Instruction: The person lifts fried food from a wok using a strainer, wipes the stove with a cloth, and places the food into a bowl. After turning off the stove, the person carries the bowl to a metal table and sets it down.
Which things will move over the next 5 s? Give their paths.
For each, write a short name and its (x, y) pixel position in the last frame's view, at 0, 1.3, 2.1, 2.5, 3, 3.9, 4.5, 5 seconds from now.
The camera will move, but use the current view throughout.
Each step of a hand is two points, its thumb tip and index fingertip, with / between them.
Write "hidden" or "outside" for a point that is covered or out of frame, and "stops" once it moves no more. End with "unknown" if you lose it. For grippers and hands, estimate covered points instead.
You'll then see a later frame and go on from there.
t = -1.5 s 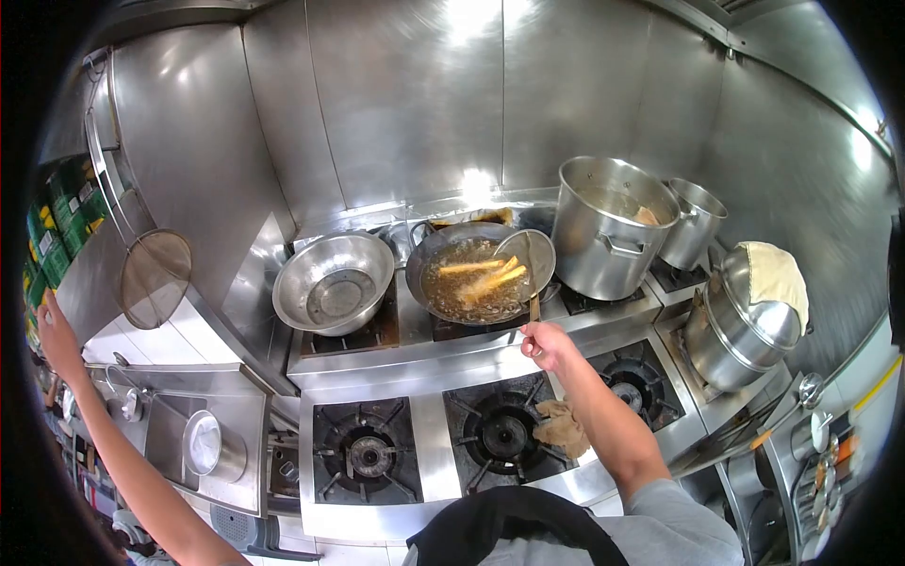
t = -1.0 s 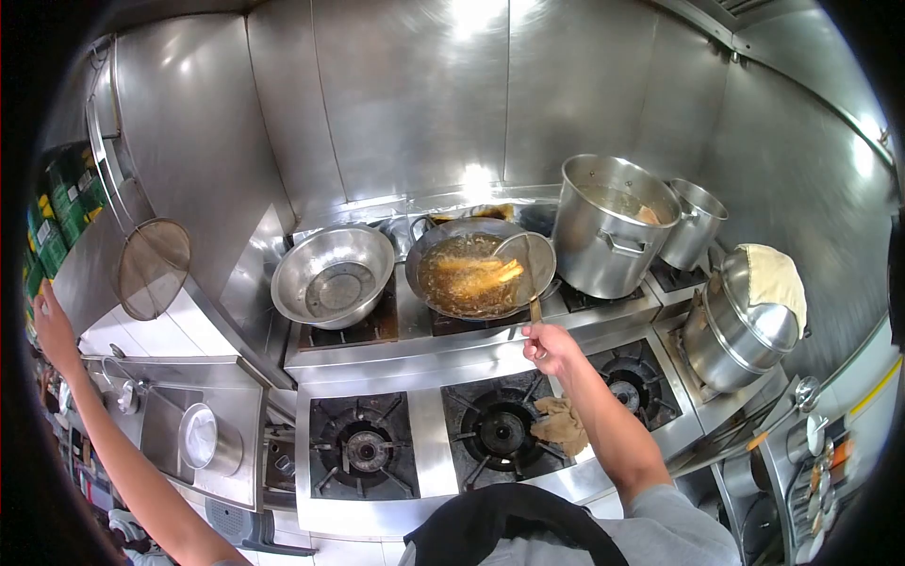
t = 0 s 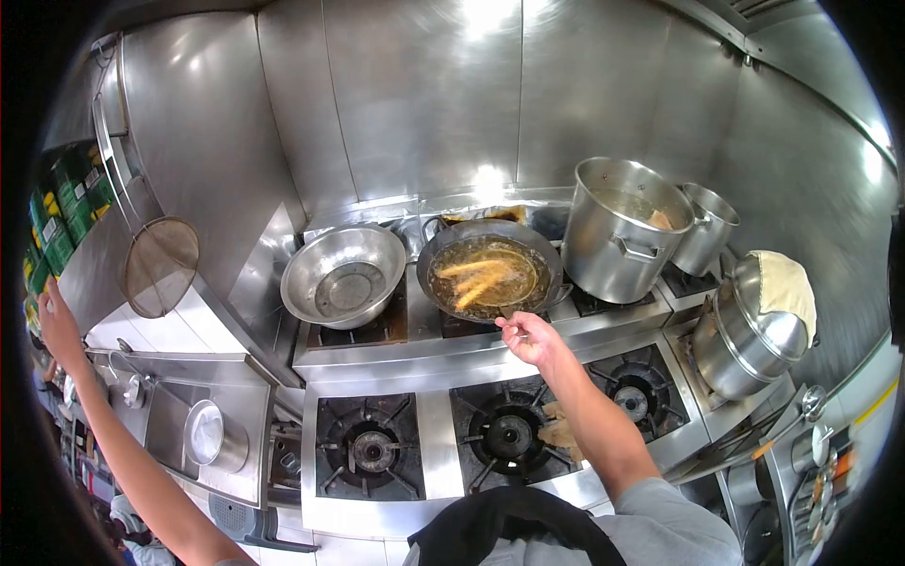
right hand: (511, 320)/(508, 319) (523, 328)/(528, 328) (506, 317)/(510, 314) (530, 326)/(529, 326) (512, 316)/(516, 315) (535, 329)/(535, 329) (510, 315)/(512, 314) (522, 312)/(523, 312)

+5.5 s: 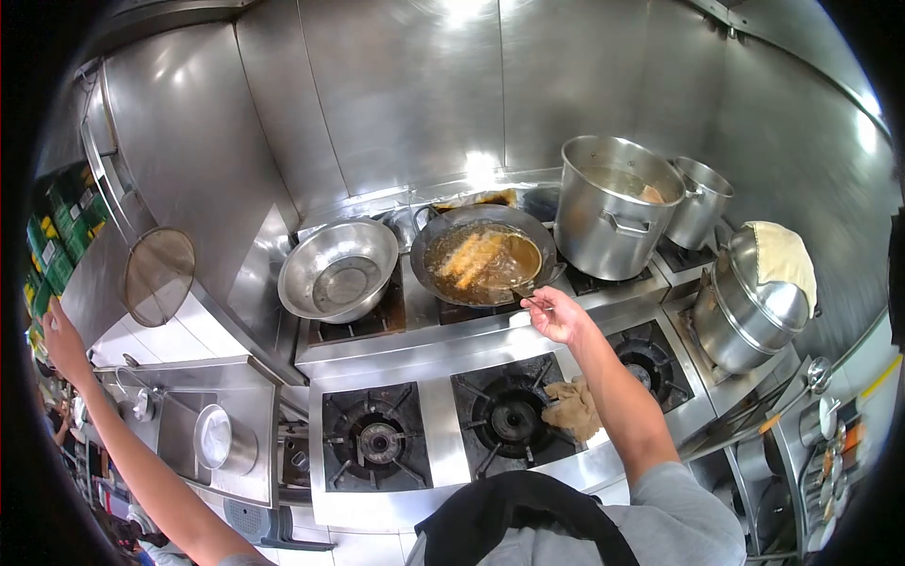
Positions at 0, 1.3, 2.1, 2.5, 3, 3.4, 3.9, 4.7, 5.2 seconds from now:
wire mesh frying strainer: (508, 262) (504, 261) (495, 262) (503, 258) (479, 255) (478, 255) (502, 251) (479, 253) (496, 253)
right hand: (538, 291)/(532, 300) (556, 374)/(560, 377) (523, 318)/(522, 315) (536, 317)/(536, 315) (508, 305)/(507, 303) (512, 306)/(509, 306) (536, 305)/(536, 307) (505, 304)/(502, 303) (528, 304)/(526, 303)

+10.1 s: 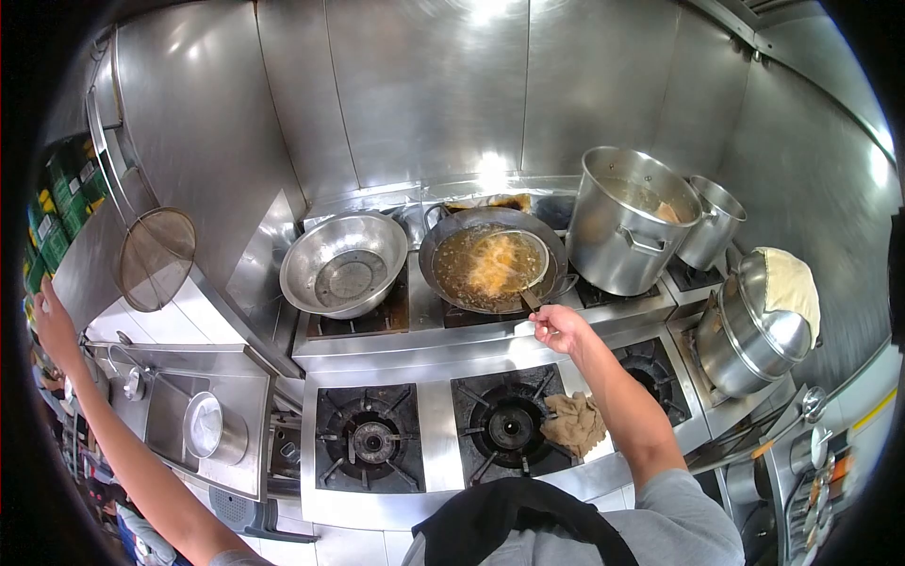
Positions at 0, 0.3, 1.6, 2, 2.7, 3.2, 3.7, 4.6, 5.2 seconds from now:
right hand: (538, 317)/(537, 315) (539, 317)/(538, 316) (540, 314)/(539, 310) (541, 310)/(541, 311) (574, 433)/(581, 421) stops

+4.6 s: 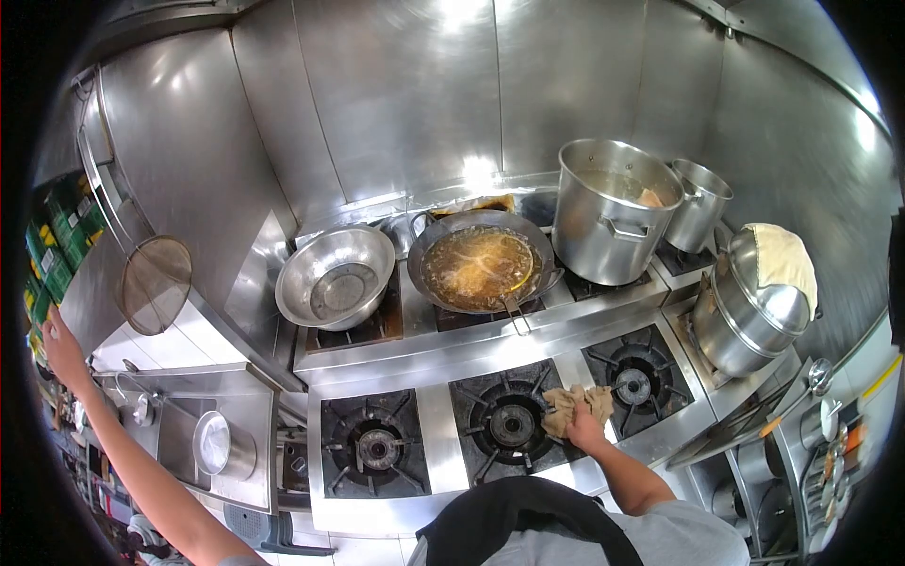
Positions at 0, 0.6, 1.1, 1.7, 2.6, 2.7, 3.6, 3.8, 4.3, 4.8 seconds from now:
wire mesh frying strainer: (499, 265) (499, 265) (499, 265) (499, 265) (497, 267) (496, 267) (496, 258) (496, 256) (504, 249) (481, 266)
right hand: (574, 424)/(580, 410) (574, 423)/(580, 411) (574, 423)/(580, 410) (574, 424)/(580, 410) (509, 322)/(508, 320) (507, 322)/(505, 320) (514, 322)/(513, 321) (513, 322)/(512, 321) (528, 317)/(525, 313) (512, 319)/(509, 317)

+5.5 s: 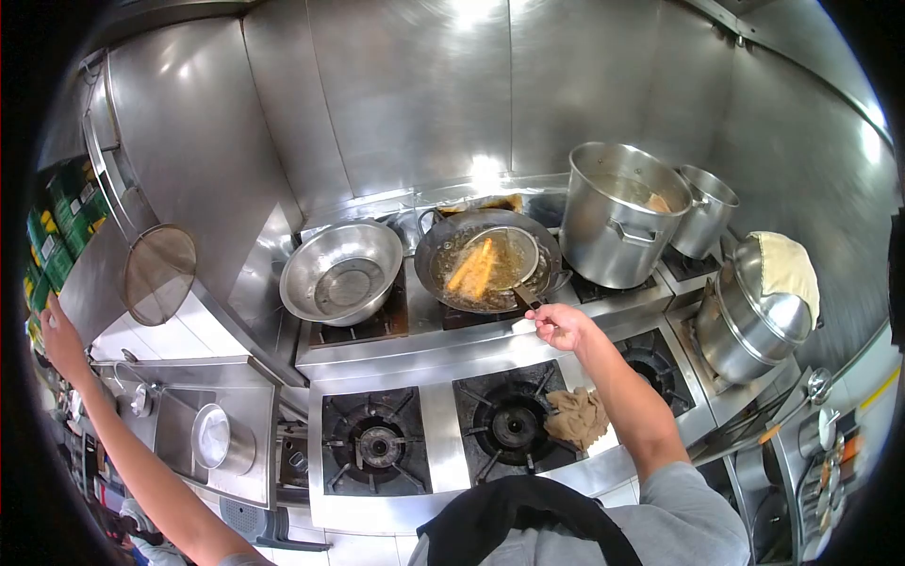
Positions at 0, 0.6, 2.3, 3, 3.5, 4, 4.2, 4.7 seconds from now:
wire mesh frying strainer: (502, 259) (516, 255) hidden hidden (495, 277) (502, 271) (503, 261) (502, 257)
shallow steel bowl: hidden hidden hidden hidden hidden outside (448, 537) (533, 379)
right hand: (536, 317)/(533, 315) (544, 317)/(541, 315) (541, 541)/(540, 529) (571, 372)/(562, 368) (547, 307)/(532, 312) (534, 312)/(537, 310) (554, 301)/(555, 301) (575, 303)/(570, 304)

